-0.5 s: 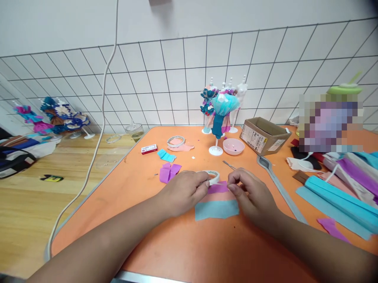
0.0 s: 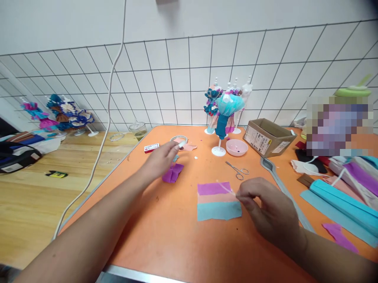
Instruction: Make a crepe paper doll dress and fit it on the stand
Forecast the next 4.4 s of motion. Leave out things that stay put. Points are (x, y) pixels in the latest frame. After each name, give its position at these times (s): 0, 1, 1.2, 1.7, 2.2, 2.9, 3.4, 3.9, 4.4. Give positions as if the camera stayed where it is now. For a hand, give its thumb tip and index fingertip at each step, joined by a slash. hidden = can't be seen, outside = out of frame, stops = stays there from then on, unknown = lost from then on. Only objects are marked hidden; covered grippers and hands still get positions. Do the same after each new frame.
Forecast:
white tape roll: (178, 146) (167, 158) stops
short white tape strip: (226, 188) (204, 182) (205, 181) (205, 182) (204, 184) (205, 183) stops
left hand: (179, 149)/(182, 152) (194, 182)/(195, 184) (196, 182)/(198, 182) (198, 184)/(198, 182) (196, 184)/(197, 185) (204, 174)/(200, 183) (201, 184)/(198, 185) (200, 184)/(200, 176) (199, 184)/(207, 188)
right hand: (241, 193)/(238, 199) (210, 179)/(214, 183) (211, 179)/(213, 182) (211, 180)/(212, 184) (210, 181)/(211, 184) (211, 181)/(212, 183) (212, 184)/(213, 185) stops

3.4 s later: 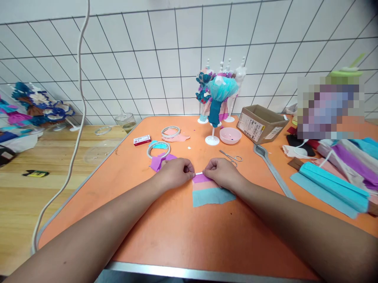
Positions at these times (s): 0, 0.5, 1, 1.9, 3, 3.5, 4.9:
white tape roll: (159, 150) (159, 150) (159, 150) (159, 150) (160, 149) (161, 129) (198, 176)
short white tape strip: (199, 174) (200, 173) (202, 173) (199, 165) stops
left hand: (194, 174)/(191, 175) (193, 174)/(193, 166) (193, 174)/(201, 178) (191, 175)/(201, 179) (159, 155)/(160, 158) (159, 133)/(162, 132) (201, 157)/(214, 166)
right hand: (206, 174)/(206, 174) (205, 174)/(206, 173) (205, 174)/(206, 174) (215, 172)/(202, 166) (222, 172)/(211, 168) (223, 163)/(213, 158) (215, 175)/(205, 169)

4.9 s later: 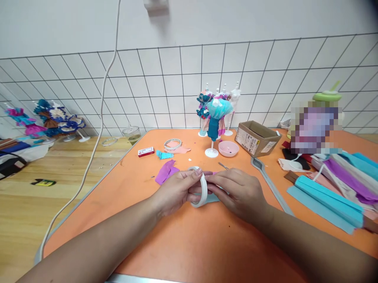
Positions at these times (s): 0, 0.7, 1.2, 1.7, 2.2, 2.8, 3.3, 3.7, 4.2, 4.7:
white tape roll: (198, 187) (201, 188) (185, 164) (185, 165) (181, 160) (185, 162) (190, 169) (192, 165) (176, 154) (184, 161)
small metal scissors: (224, 166) (224, 166) (224, 166) (229, 168) (234, 167) (219, 176) (218, 175) (219, 175) (214, 185) (207, 202)
left hand: (202, 170)/(213, 178) (206, 174)/(215, 182) (197, 165)/(199, 175) (194, 170)/(197, 167) (191, 164)/(193, 169) (195, 163)/(200, 169) (206, 175)/(207, 184) (203, 174)/(202, 172) (189, 162)/(188, 156) (199, 178)/(198, 165)
right hand: (214, 186)/(204, 181) (214, 186)/(214, 186) (222, 176)/(214, 171) (236, 172)/(237, 175) (242, 172)/(241, 176) (209, 179)/(218, 177) (205, 184)/(214, 178) (206, 185)/(215, 181) (205, 191)/(206, 193) (201, 214)/(202, 213)

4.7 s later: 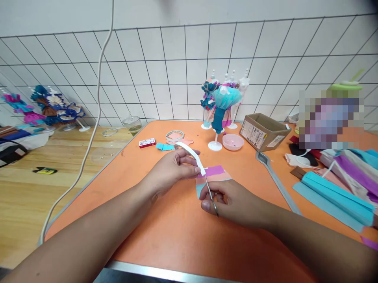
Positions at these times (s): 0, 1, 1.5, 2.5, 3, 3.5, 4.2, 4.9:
white tape roll: (187, 152) (188, 151) (188, 151) (188, 151) (188, 151) (188, 150) (183, 147) (196, 159)
small metal scissors: (211, 195) (211, 195) (212, 195) (211, 194) (211, 195) (210, 195) (213, 187) (220, 180)
left hand: (203, 170)/(201, 157) (205, 174)/(201, 156) (205, 172)/(202, 155) (205, 171)/(200, 152) (204, 170)/(200, 152) (204, 170)/(200, 152) (199, 166)/(197, 147) (209, 184)/(211, 163)
right hand: (203, 206)/(204, 206) (202, 203)/(209, 209) (202, 202)/(211, 208) (202, 200)/(213, 209) (201, 200)/(213, 209) (201, 202)/(211, 209) (203, 190)/(209, 200) (217, 181)/(215, 181)

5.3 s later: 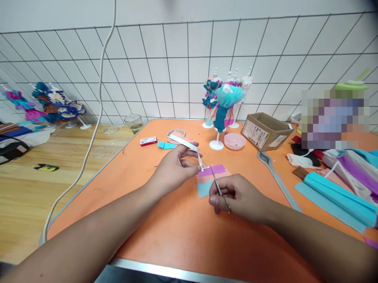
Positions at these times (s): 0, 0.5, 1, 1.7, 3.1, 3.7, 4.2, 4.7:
white tape roll: (184, 144) (188, 147) (190, 149) (189, 148) (196, 156) (188, 150) (191, 153) (192, 153)
small metal scissors: (220, 191) (213, 192) (211, 189) (211, 187) (226, 171) (214, 193) (212, 187) (212, 185)
left hand: (202, 167)/(199, 147) (208, 174)/(204, 152) (208, 177)/(206, 153) (207, 175)/(204, 151) (207, 186)/(212, 160) (206, 180)/(205, 156) (206, 183)/(208, 161) (209, 185)/(209, 161)
right hand: (209, 202)/(216, 210) (205, 203)/(217, 208) (204, 199)/(219, 204) (204, 197)/(215, 203) (217, 175)/(214, 171) (206, 202)/(215, 206) (208, 196)/(217, 202) (207, 193)/(218, 200)

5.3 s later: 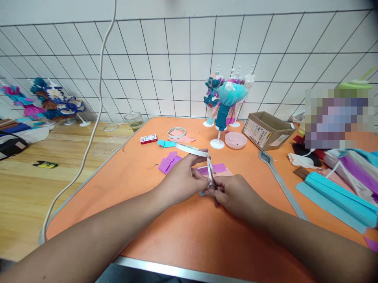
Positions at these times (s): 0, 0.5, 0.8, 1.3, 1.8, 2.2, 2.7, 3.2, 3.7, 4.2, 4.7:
white tape roll: (192, 151) (190, 153) (189, 156) (178, 148) (193, 162) (202, 161) (200, 158) (200, 162) (195, 156) (198, 158) (201, 159)
small metal scissors: (211, 179) (222, 184) (221, 197) (228, 183) (226, 172) (225, 175) (225, 175) (224, 176) (236, 170) (220, 196) (218, 197)
left hand: (209, 182)/(210, 159) (204, 176)/(208, 155) (204, 163)/(209, 162) (191, 148)/(194, 153) (208, 159)/(211, 171) (213, 171)/(211, 172) (212, 165)/(206, 171) (214, 183)/(207, 168) (207, 175)/(204, 157) (209, 180)/(207, 160) (212, 185)/(210, 164)
right hand: (209, 191)/(211, 200) (215, 196)/(216, 194) (212, 208)/(212, 206) (220, 192)/(224, 197) (212, 181)/(223, 177) (211, 187)/(220, 179) (209, 186)/(222, 178) (210, 184)/(220, 179) (218, 180)/(220, 181) (210, 210)/(220, 217) (207, 204)/(215, 210)

